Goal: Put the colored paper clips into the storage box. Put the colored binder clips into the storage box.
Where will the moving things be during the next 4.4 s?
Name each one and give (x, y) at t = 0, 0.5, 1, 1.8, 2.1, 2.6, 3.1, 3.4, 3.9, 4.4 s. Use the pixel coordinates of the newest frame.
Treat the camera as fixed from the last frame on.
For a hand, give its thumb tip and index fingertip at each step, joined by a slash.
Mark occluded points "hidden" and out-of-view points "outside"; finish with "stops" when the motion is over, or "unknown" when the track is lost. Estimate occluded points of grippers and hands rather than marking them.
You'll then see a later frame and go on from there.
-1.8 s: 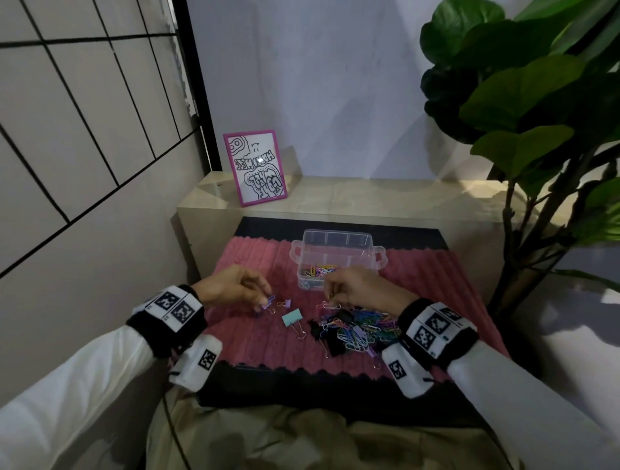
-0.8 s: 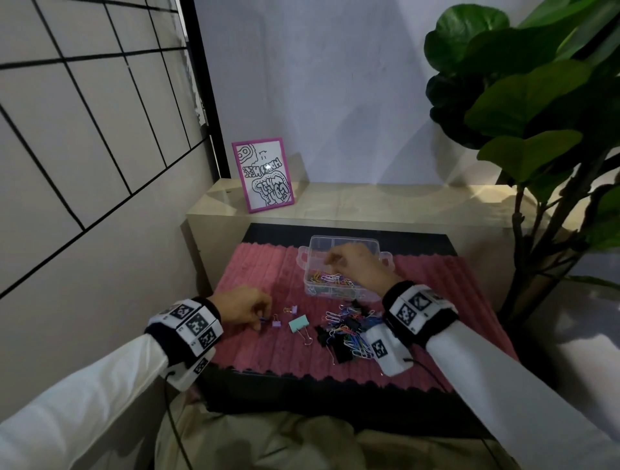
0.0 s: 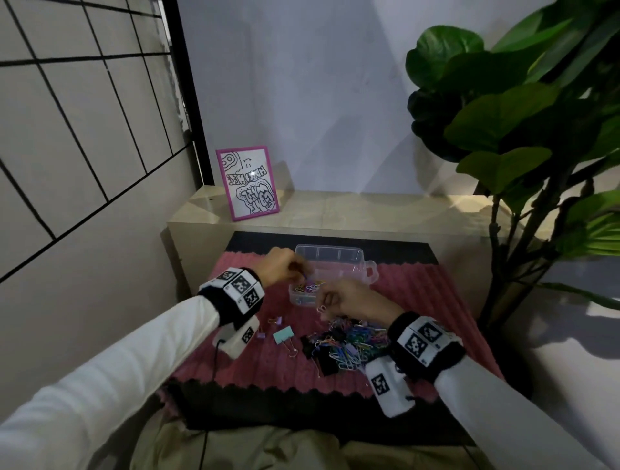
pale pink paper clip: (322, 309) (326, 287) hidden hidden hidden hidden hidden hidden hidden hidden
light-colored paper clip: hidden hidden hidden (343, 300) (346, 308) (317, 267) hidden hidden hidden hidden
purple paper clip: hidden hidden hidden hidden hidden hidden hidden hidden (311, 326) (304, 268)
white paper clip: hidden hidden hidden hidden hidden hidden hidden hidden (338, 312) (344, 300)
left hand: (298, 277)/(309, 272) (275, 304)/(289, 300) (327, 342)/(329, 324) (304, 280)/(309, 276) (310, 275)/(317, 274) (288, 310)/(301, 314) (313, 355)/(319, 343) (313, 347)/(311, 335) (304, 328)/(315, 318) (297, 274)/(306, 263)
right hand: (321, 320)/(318, 312) (332, 287)/(324, 283) (343, 329)/(336, 324) (341, 304)/(342, 304) (342, 313)/(343, 311) (318, 271)/(315, 268) (331, 354)/(323, 329) (341, 337)/(329, 325) (338, 315)/(337, 312) (345, 305)/(343, 299)

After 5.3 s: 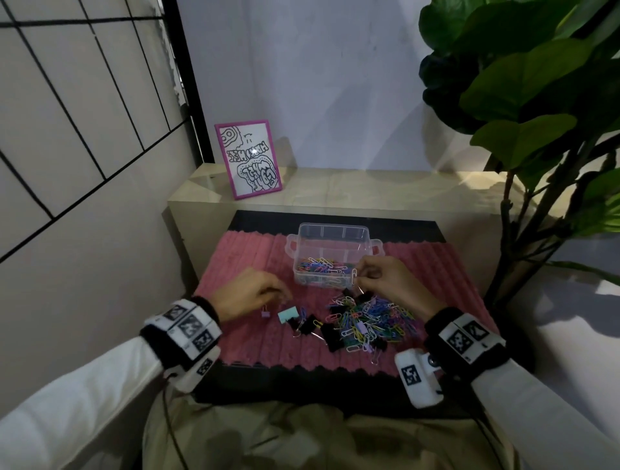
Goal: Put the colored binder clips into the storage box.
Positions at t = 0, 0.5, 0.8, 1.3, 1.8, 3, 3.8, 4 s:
pale pink paper clip: hidden hidden hidden (356, 294) (343, 249) hidden hidden hidden
left hand: (282, 295)/(292, 298) (296, 305)/(301, 306) (310, 282)/(311, 276) (312, 255)/(315, 254) (332, 317)/(342, 314) (310, 256)/(310, 252) (299, 299)/(313, 299) (317, 314)/(336, 315)
right hand: (356, 279)/(356, 279) (358, 291)/(355, 294) (350, 319)/(358, 314) (355, 299)/(360, 300) (349, 253)/(347, 250) (344, 323)/(345, 312) (339, 251)/(339, 249) (331, 248)/(321, 248)

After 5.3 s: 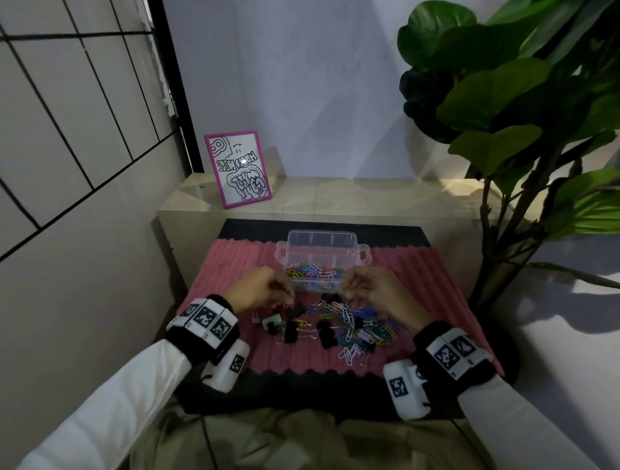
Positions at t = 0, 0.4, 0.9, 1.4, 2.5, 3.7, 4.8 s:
yellow paper clip: hidden hidden (328, 305) (330, 274) hidden hidden hidden
left hand: (293, 301)/(295, 300) (305, 320)/(312, 319) (296, 318)/(309, 319) (301, 319)/(313, 316) (290, 258)/(306, 245) (308, 293)/(310, 289) (321, 292)/(328, 293)
right hand: (348, 294)/(346, 291) (333, 312)/(327, 305) (331, 309)/(333, 303) (332, 283)/(328, 281) (337, 310)/(332, 308) (337, 255)/(331, 253) (342, 305)/(339, 304)

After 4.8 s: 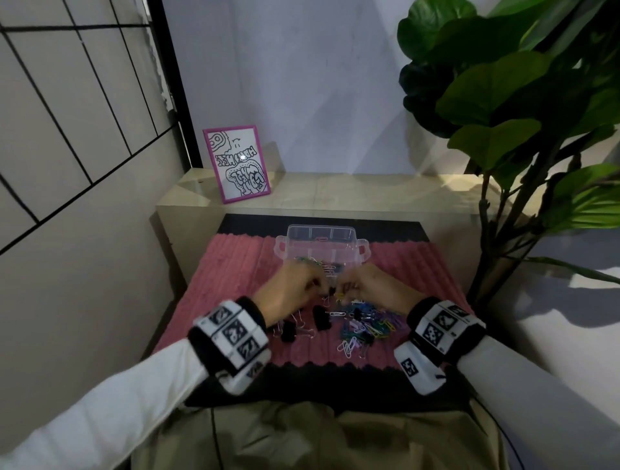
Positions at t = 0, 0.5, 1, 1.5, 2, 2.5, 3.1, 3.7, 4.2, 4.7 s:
yellow paper clips: hidden (344, 277) (336, 255) hidden hidden hidden hidden hidden hidden hidden
blue paper clip: hidden hidden hidden hidden hidden hidden (310, 276) (300, 256) hidden hidden
bunch of blue and green paper clips: hidden hidden hidden hidden hidden hidden (372, 283) (354, 266) (343, 253) hidden
left hand: (320, 286)/(327, 287) (340, 341)/(346, 338) (305, 295)/(313, 293) (293, 248)/(301, 242) (344, 311)/(345, 299) (340, 307)/(343, 287) (303, 278)/(309, 277) (297, 262)/(299, 255) (282, 238)/(292, 234) (297, 287)/(307, 290)
right hand: (342, 299)/(338, 298) (342, 283)/(342, 282) (333, 259)/(333, 258) (358, 276)/(348, 281) (366, 305)/(372, 294) (375, 296)/(366, 288) (373, 283)/(366, 279) (359, 267)/(353, 263) (342, 242)/(331, 245) (337, 245)/(326, 249)

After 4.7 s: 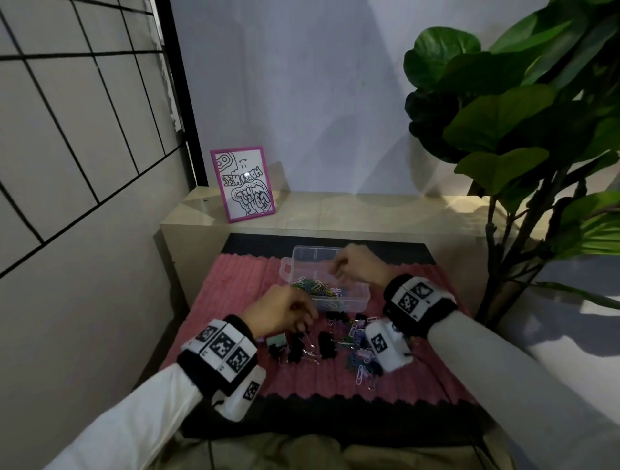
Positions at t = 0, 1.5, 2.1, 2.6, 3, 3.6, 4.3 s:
pink paper clip: hidden hidden (386, 321) (358, 317) (337, 284) hidden hidden
bunch of yellow and blue paper clips: hidden hidden (409, 326) (401, 321) (405, 323) (351, 272) hidden
left hand: (303, 312)/(313, 315) (368, 329)/(368, 317) (382, 326)/(379, 319) (352, 311)/(361, 304) (338, 284)/(341, 282) (315, 278)/(326, 278) (351, 334)/(355, 328)
right hand: (344, 268)/(332, 272) (400, 352)/(390, 327) (410, 331)/(412, 324) (403, 322)/(403, 320) (409, 324)/(408, 323) (357, 271)/(355, 269) (396, 351)/(389, 335)

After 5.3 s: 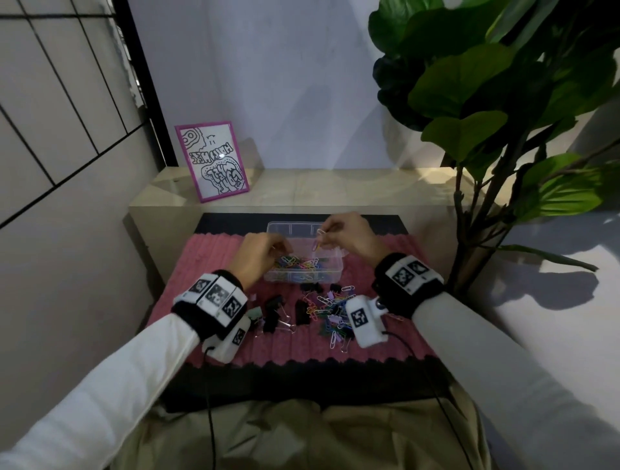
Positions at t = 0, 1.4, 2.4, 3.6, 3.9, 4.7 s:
bunch of green and yellow paper clips: hidden hidden hidden (343, 270) (322, 260) (290, 251)
orange paper clip: hidden hidden hidden (370, 283) (365, 279) (347, 254)
left hand: (278, 250)/(291, 248) (294, 250)/(295, 247) (341, 293)/(353, 292) (340, 275)/(340, 269) (319, 267)/(322, 261) (289, 256)/(291, 252)
right hand: (320, 238)/(320, 235) (361, 286)/(361, 284) (372, 275)/(369, 275) (375, 287)/(378, 282) (371, 284)/(374, 277) (349, 261)/(347, 255)

